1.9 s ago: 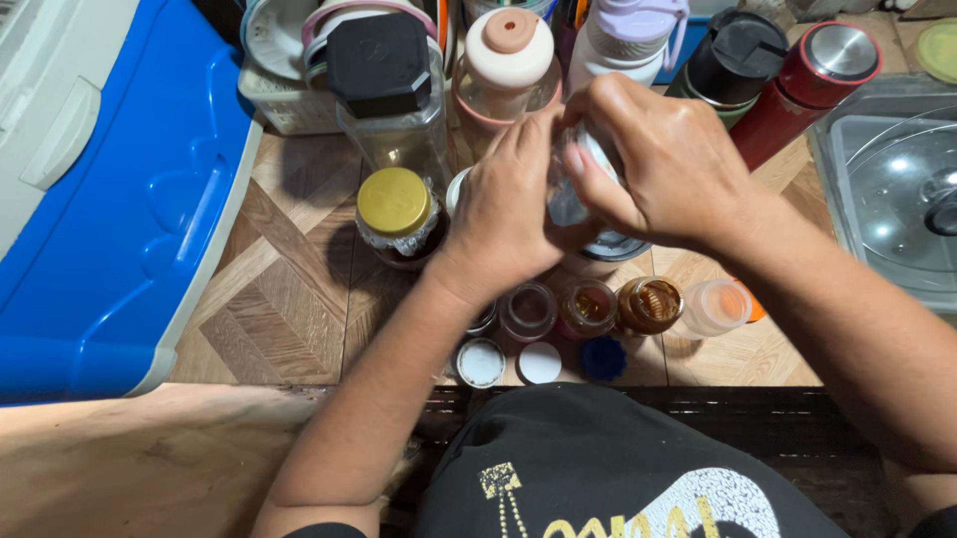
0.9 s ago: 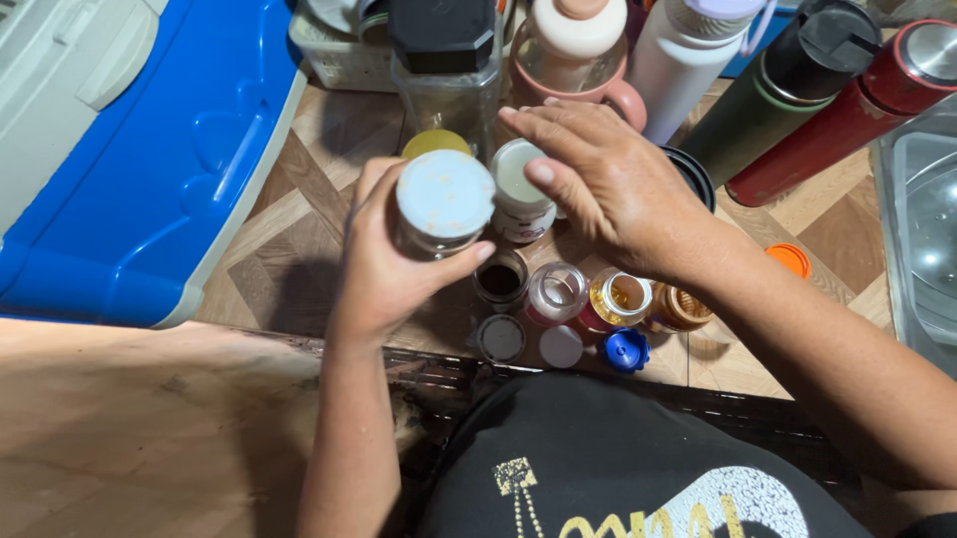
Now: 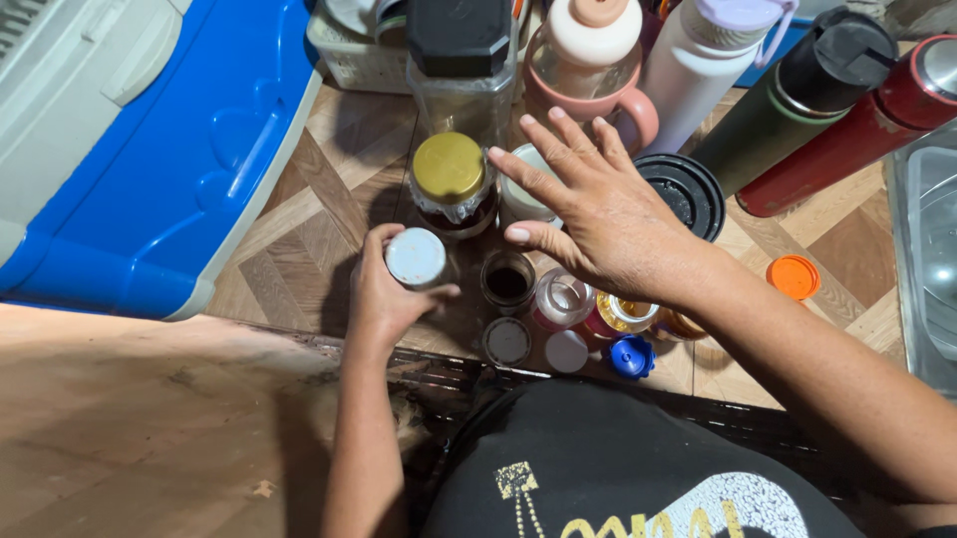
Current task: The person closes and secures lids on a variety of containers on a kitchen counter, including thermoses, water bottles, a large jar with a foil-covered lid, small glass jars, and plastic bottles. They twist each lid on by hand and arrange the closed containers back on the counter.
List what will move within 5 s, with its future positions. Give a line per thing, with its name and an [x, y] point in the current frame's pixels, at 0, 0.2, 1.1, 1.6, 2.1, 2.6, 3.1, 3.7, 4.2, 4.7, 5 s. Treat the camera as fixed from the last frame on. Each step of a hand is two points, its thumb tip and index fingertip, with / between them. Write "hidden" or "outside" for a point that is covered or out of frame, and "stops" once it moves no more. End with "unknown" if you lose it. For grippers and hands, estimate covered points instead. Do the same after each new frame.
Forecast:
white metal jar lid with plastic liner: [507, 341] [507, 341] [507, 341] [507, 341] [507, 341] [507, 341] [516, 346] [497, 290] [572, 272] [583, 253] [612, 238]
left hand: [459, 292]/[396, 225] [474, 289]/[393, 173] [552, 291]/[520, 175] [569, 310]/[546, 188] [519, 337]/[532, 220] [491, 368]/[482, 330] [511, 381]/[498, 344] [485, 329]/[493, 275] [551, 316]/[549, 219] [524, 318]/[505, 235] [525, 302]/[501, 200]
right hand: [511, 238]/[496, 152] [515, 238]/[502, 152] [648, 291]/[678, 187] [660, 307]/[697, 204] [650, 313]/[661, 233] [623, 365]/[614, 302] [618, 363]/[621, 313] [610, 317]/[605, 254] [600, 290]/[599, 256] [610, 278]/[607, 244] [628, 259]/[633, 231]

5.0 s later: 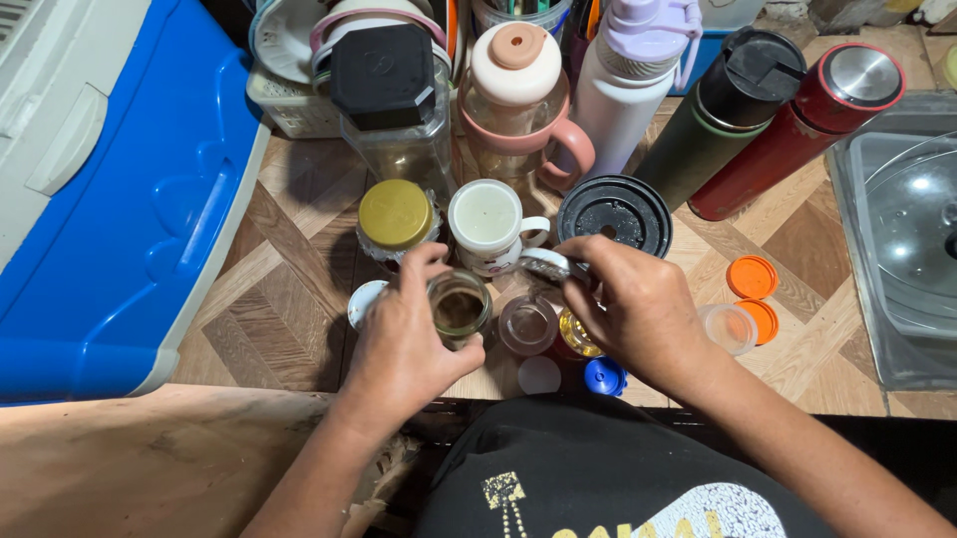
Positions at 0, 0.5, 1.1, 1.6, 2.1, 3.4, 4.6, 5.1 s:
small glass jar with brown powder: [459, 308] [581, 240] [671, 204] [647, 196] [650, 203] [653, 218] [662, 216] [691, 232]
white metal jar lid with plastic liner: [549, 265] [666, 215] [731, 158] [678, 150] [692, 176] [724, 196] [732, 205] [773, 228]
left hand: [476, 336]/[435, 241] [599, 286]/[583, 181] [670, 256]/[680, 129] [647, 246]/[621, 79] [655, 254]/[630, 69] [668, 273]/[661, 194] [677, 272]/[676, 198] [696, 287]/[703, 208]
right hand: [567, 284]/[566, 256] [690, 203]/[677, 185] [736, 179]/[743, 134] [671, 168]/[695, 143] [682, 223]/[683, 145] [707, 257]/[667, 152] [711, 256]/[697, 155] [743, 281]/[741, 183]

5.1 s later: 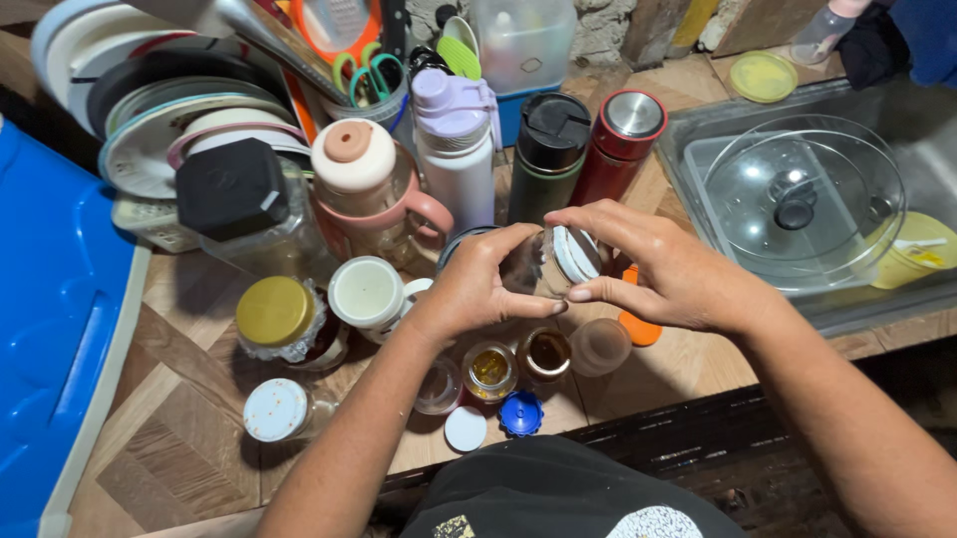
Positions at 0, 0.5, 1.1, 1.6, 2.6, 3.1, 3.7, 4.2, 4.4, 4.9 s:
small glass jar with brown powder: [538, 263] [589, 264] [590, 249] [588, 248] [489, 242] [360, 316] [340, 389] [362, 381] [363, 383] [326, 388]
white metal jar lid with plastic liner: [577, 253] [633, 254] [629, 223] [622, 222] [493, 214] [350, 297] [335, 380] [357, 377] [358, 380] [325, 384]
left hand: [556, 310]/[547, 239] [600, 312]/[603, 246] [600, 298]/[593, 212] [589, 291]/[582, 205] [521, 274]/[471, 196] [409, 341]/[336, 267] [368, 414]/[322, 352] [379, 413]/[340, 351] [383, 419]/[337, 335] [443, 362]/[386, 288]
right hand: [577, 299]/[552, 218] [610, 265]/[617, 218] [608, 235]/[614, 197] [596, 227]/[610, 195] [574, 282]/[570, 185] [511, 336]/[505, 236] [438, 395]/[425, 292] [434, 402]/[422, 290] [435, 403]/[424, 291] [479, 350]/[472, 273]

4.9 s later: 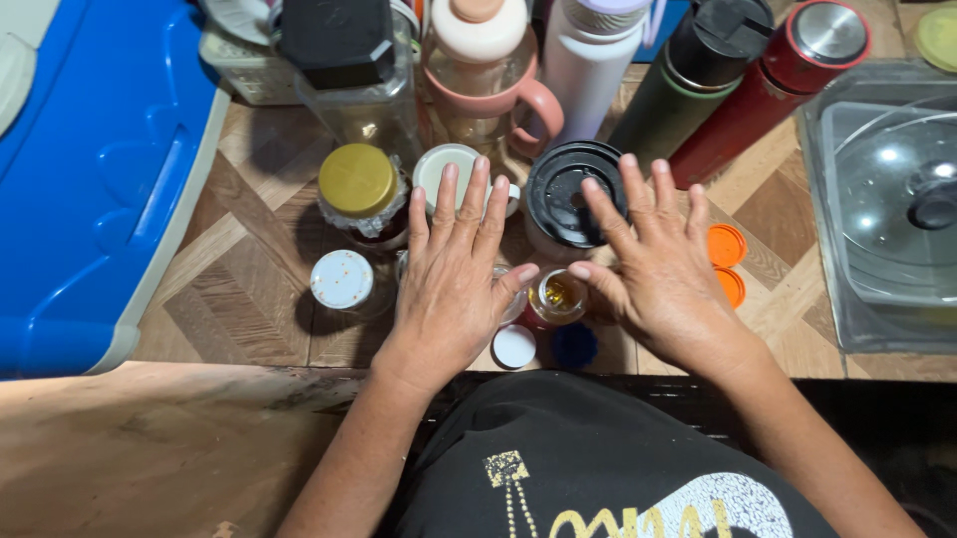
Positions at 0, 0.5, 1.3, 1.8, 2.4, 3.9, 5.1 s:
clear plastic bottle with pink label: [511, 299] [511, 299] [511, 299] [511, 299] [496, 289] [620, 165] [632, 150]
white plastic bottle cap: [513, 345] [513, 345] [513, 345] [513, 345] hidden [694, 125] [700, 117]
left hand: [538, 273]/[499, 178] [592, 260]/[557, 156] [527, 214]/[525, 203] [507, 265]/[505, 239] [487, 318]/[502, 253] [635, 209]/[647, 94] [660, 204]/[662, 87]
right hand: [576, 270]/[590, 186] [654, 252]/[685, 167] [668, 209]/[677, 205] [559, 326]/[540, 298] [524, 372]/[509, 353] [716, 181]/[667, 104] [697, 172]/[685, 62]

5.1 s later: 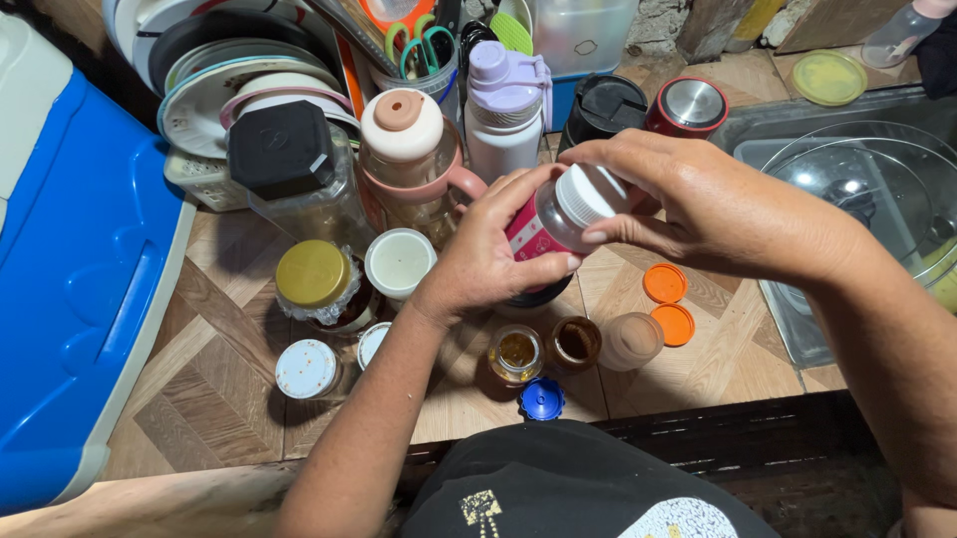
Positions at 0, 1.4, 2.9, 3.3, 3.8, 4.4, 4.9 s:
clear plastic bottle with pink label: [549, 223] [551, 231] [565, 220] [553, 222] [557, 218] [575, 234] [569, 229]
white plastic bottle cap: [591, 194] [598, 200] [597, 175] [592, 195] [596, 184] [614, 218] [610, 211]
left hand: [574, 268]/[560, 171] [568, 283]/[574, 174] [557, 250]/[565, 152] [556, 253]/[561, 157] [585, 268]/[557, 160] [592, 275]/[580, 193] [588, 257]/[579, 181]
right hand: [589, 245]/[563, 158] [569, 236]/[593, 164] [575, 155]/[609, 156] [553, 199]/[598, 163] [565, 183]/[603, 163] [584, 215]/[608, 189] [583, 195]/[612, 186]

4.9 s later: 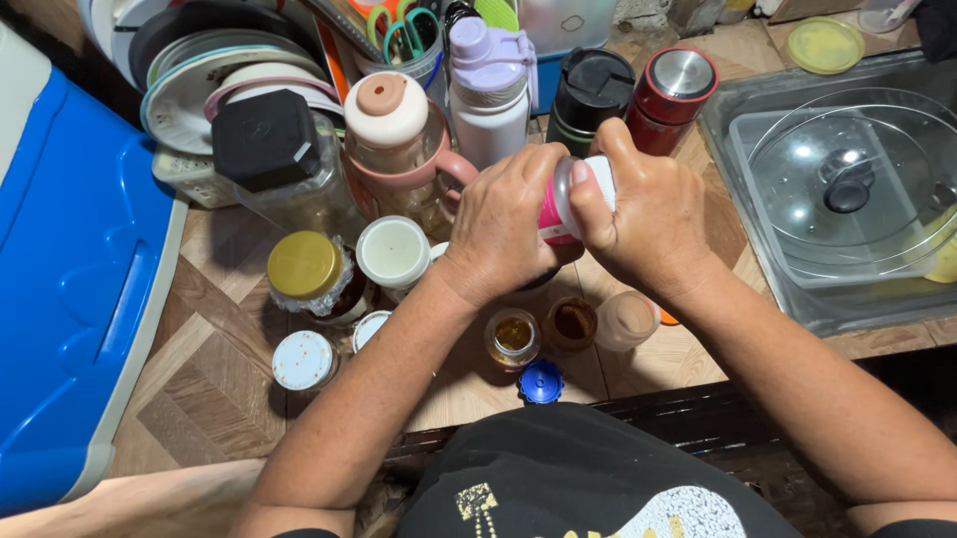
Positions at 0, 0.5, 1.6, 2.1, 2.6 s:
clear plastic bottle with pink label: [558, 205] [497, 218] [445, 343] [445, 345] [459, 351]
white plastic bottle cap: [598, 184] [523, 191] [445, 330] [443, 333] [453, 342]
left hand: [578, 234]/[566, 155] [540, 261]/[484, 164] [453, 371]/[418, 269] [474, 395]/[421, 274] [504, 403]/[449, 256]
right hand: [569, 168]/[599, 158] [486, 236]/[495, 146] [454, 363]/[425, 304] [459, 367]/[435, 296] [554, 283]/[554, 213]

